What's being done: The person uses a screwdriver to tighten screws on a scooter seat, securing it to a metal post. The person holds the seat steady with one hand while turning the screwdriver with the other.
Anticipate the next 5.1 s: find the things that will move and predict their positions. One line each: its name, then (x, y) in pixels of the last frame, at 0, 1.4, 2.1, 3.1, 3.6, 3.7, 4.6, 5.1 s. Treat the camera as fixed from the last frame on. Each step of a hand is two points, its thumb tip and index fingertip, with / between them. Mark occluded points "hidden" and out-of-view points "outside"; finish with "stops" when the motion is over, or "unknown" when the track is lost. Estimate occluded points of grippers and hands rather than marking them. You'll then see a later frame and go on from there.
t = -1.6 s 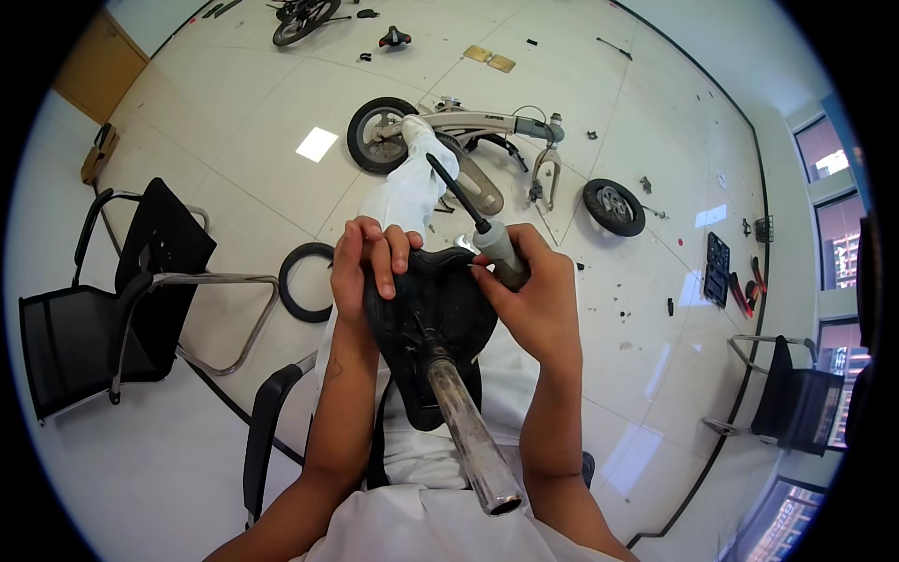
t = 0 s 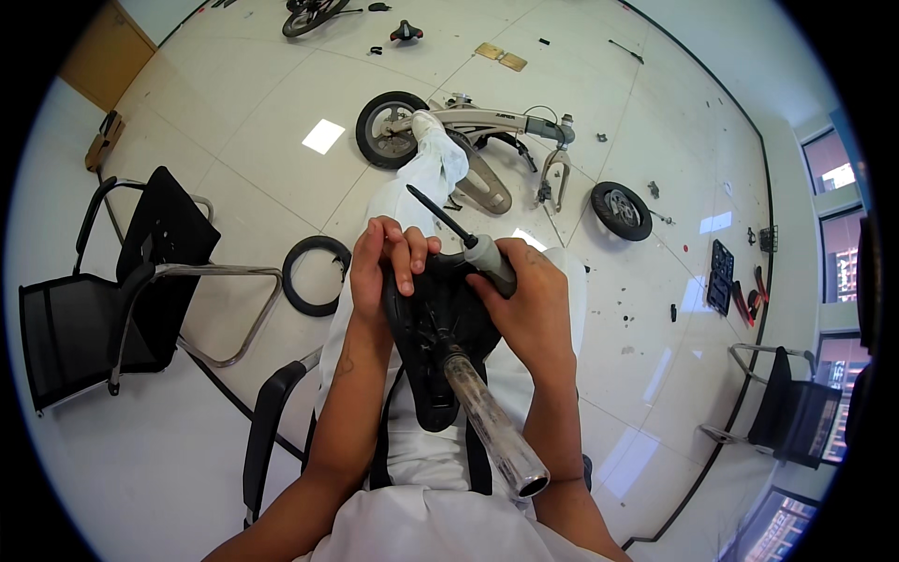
gray-handled screwdriver: (479, 251) (490, 256) (514, 298) (519, 327) (515, 326) (515, 326) (512, 325) (506, 302)
left hand: (365, 219)/(395, 239) (367, 279)/(426, 255) (382, 301)/(429, 276) (387, 298)/(437, 276) unknown
right hand: (475, 280)/(495, 252) (460, 283)/(471, 280) (536, 332)/(546, 299) (540, 354)/(547, 330) (538, 353)/(544, 329) (537, 353)/(543, 329) (540, 354)/(530, 338) (534, 329)/(527, 301)

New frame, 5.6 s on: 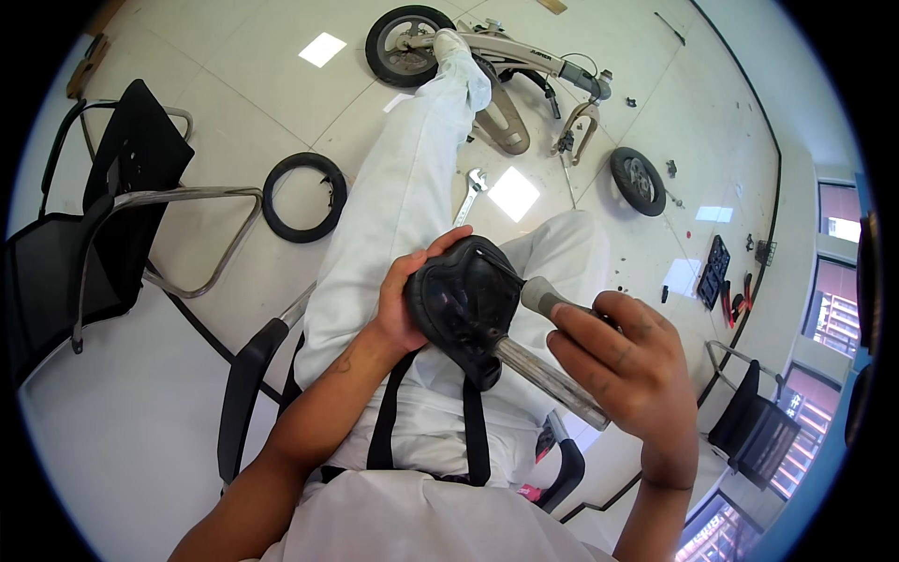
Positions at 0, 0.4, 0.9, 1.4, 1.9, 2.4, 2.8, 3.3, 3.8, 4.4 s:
black scooter seat with metal post: (476, 323) (474, 321) (473, 322) (473, 322) (471, 323) (465, 321) (459, 328) (461, 336) (464, 340) (470, 339)
gray-handled screwdriver: (541, 296) (551, 287) (548, 289) (543, 278) (530, 267) (527, 255) (533, 236) (515, 218) (529, 240) (517, 249)
right hand: (579, 359)/(569, 341) (580, 333)/(587, 304) (585, 341)/(605, 299) (578, 330)/(607, 277) (553, 317)/(578, 261) (532, 276)/(575, 234) (503, 239)/(544, 209) (511, 173)/(509, 131) (530, 206)/(573, 175) (526, 245)/(557, 195)

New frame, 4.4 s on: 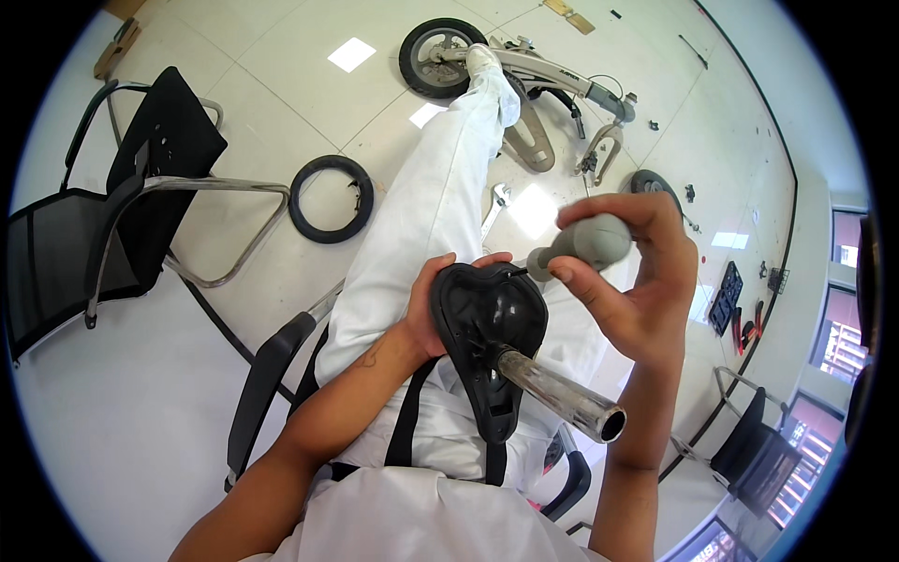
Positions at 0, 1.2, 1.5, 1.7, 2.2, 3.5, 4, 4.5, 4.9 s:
gray-handled screwdriver: (549, 260) (571, 287) (571, 287) (575, 290) (580, 295) (586, 294) (585, 295) stops
left hand: (447, 254)/(512, 256) (451, 252)/(513, 256) (456, 253)/(513, 257) (460, 256)/(513, 259) (459, 255)/(512, 258) (466, 258)/(517, 262) (463, 255)/(515, 260) (454, 252)/(508, 256) (450, 250)/(503, 254)
right hand: (557, 256)/(587, 213) (597, 327)/(625, 275) (599, 322)/(626, 257) (613, 315)/(630, 259) (613, 325)/(628, 268) (622, 326)/(633, 261) (619, 332)/(632, 283) (617, 331)/(625, 278) (601, 329)/(614, 280)

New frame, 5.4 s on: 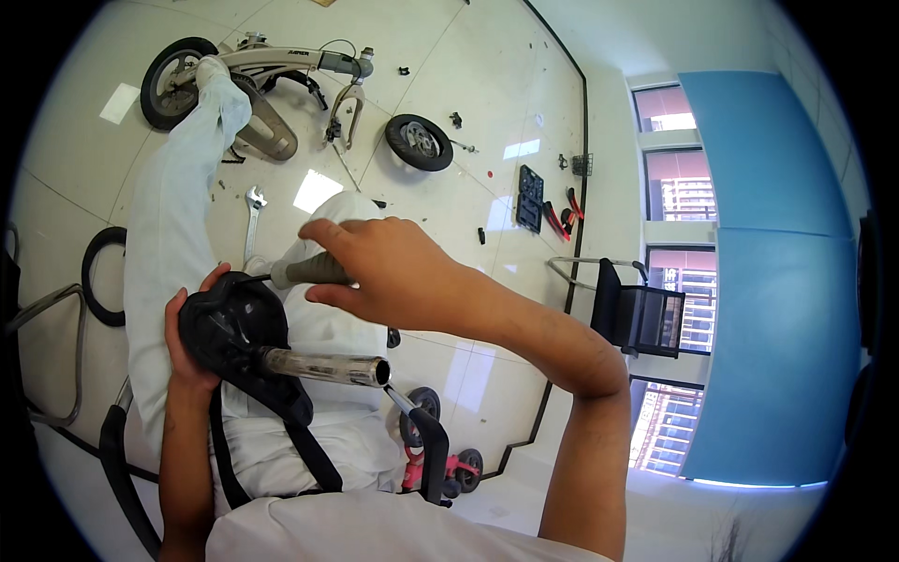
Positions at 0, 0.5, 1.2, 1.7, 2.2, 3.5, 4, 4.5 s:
black scooter seat with metal post: (246, 346) (260, 350) (270, 352) (268, 350) (270, 349) (262, 351) (268, 352) (271, 353)
gray-handled screwdriver: (288, 274) (293, 277) (299, 277) (309, 276) (314, 278) (315, 287) (297, 296) (319, 286)
left hand: (179, 286)/(230, 264) (194, 289)/(240, 268) (202, 285)/(248, 267) (203, 287)/(248, 267) (209, 289)/(250, 271) (196, 291)/(245, 267) (204, 296)/(248, 273) (214, 298)/(255, 274)
right hand: (337, 287)/(322, 254) (330, 297)/(319, 254) (341, 287)/(327, 263) (335, 282)/(338, 256) (332, 279)/(341, 274) (340, 278)/(343, 298) (348, 303)/(314, 287) (332, 288)/(342, 287)

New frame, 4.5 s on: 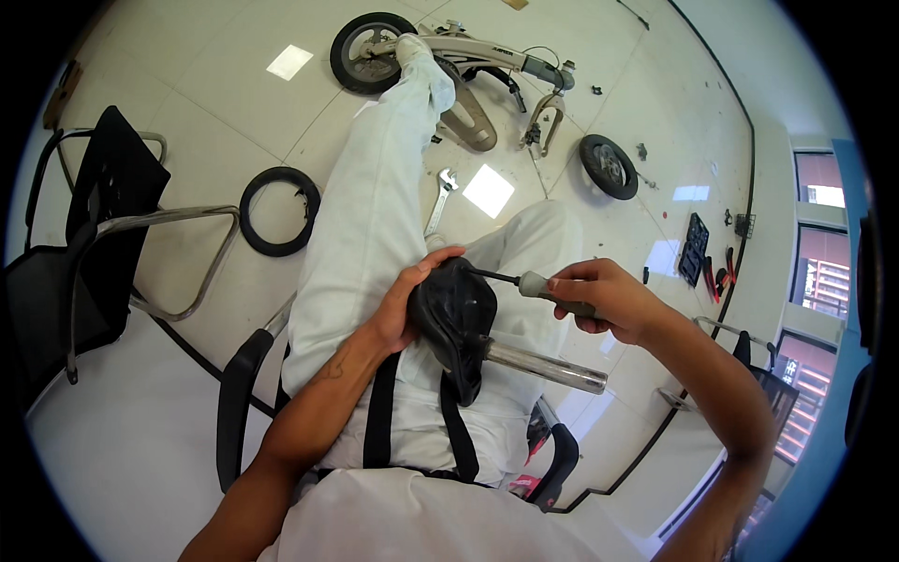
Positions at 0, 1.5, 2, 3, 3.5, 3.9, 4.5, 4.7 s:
right hand: (550, 291)/(551, 292) (563, 280)/(552, 284) (558, 282)/(556, 282) (547, 301)/(551, 283) (558, 308)/(537, 286) (538, 305)/(538, 276) (553, 306)/(546, 271) (573, 311)/(547, 286)

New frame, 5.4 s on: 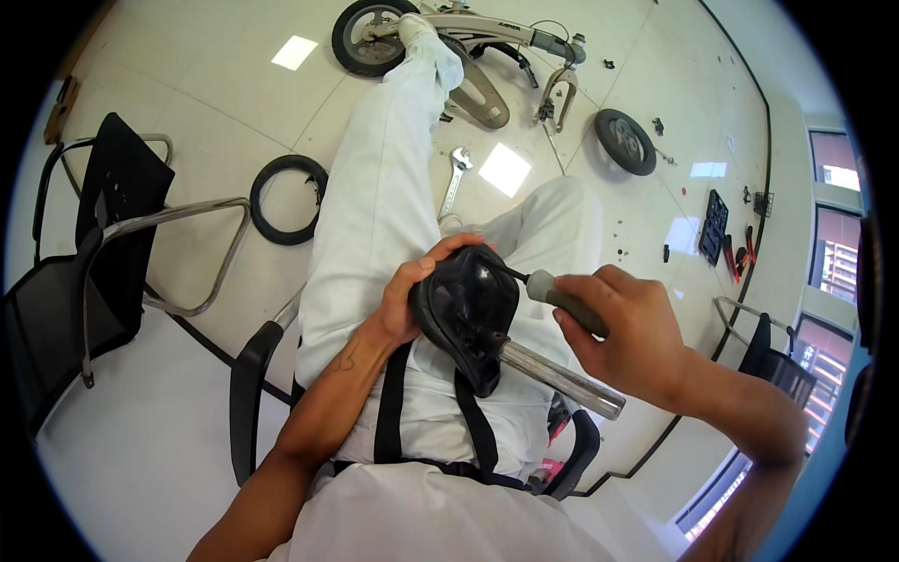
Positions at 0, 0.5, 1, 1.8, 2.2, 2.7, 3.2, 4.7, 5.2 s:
black scooter seat with metal post: (475, 326) (476, 319) (474, 325) (477, 321) (478, 323) (478, 317) (469, 307) (470, 299) (486, 286)
gray-handled screwdriver: (542, 287) (542, 275) (541, 282) (543, 265) (544, 269) (540, 266) (529, 250) (541, 251) (555, 240)
left hand: (427, 260)/(483, 239) (423, 255)/(479, 232) (425, 258)/(480, 237) (431, 250)/(480, 235) (434, 254)/(483, 238) (423, 252)/(475, 235) (413, 240)/(466, 225) (403, 245)/(458, 213) (413, 222)/(468, 186)
right hand: (566, 314)/(567, 288) (568, 305)/(566, 271) (559, 308)/(565, 287) (580, 293)/(560, 261) (565, 293)/(554, 262) (552, 282)/(552, 262) (565, 281)/(548, 254) (574, 254)/(560, 259) (520, 283)/(532, 244)

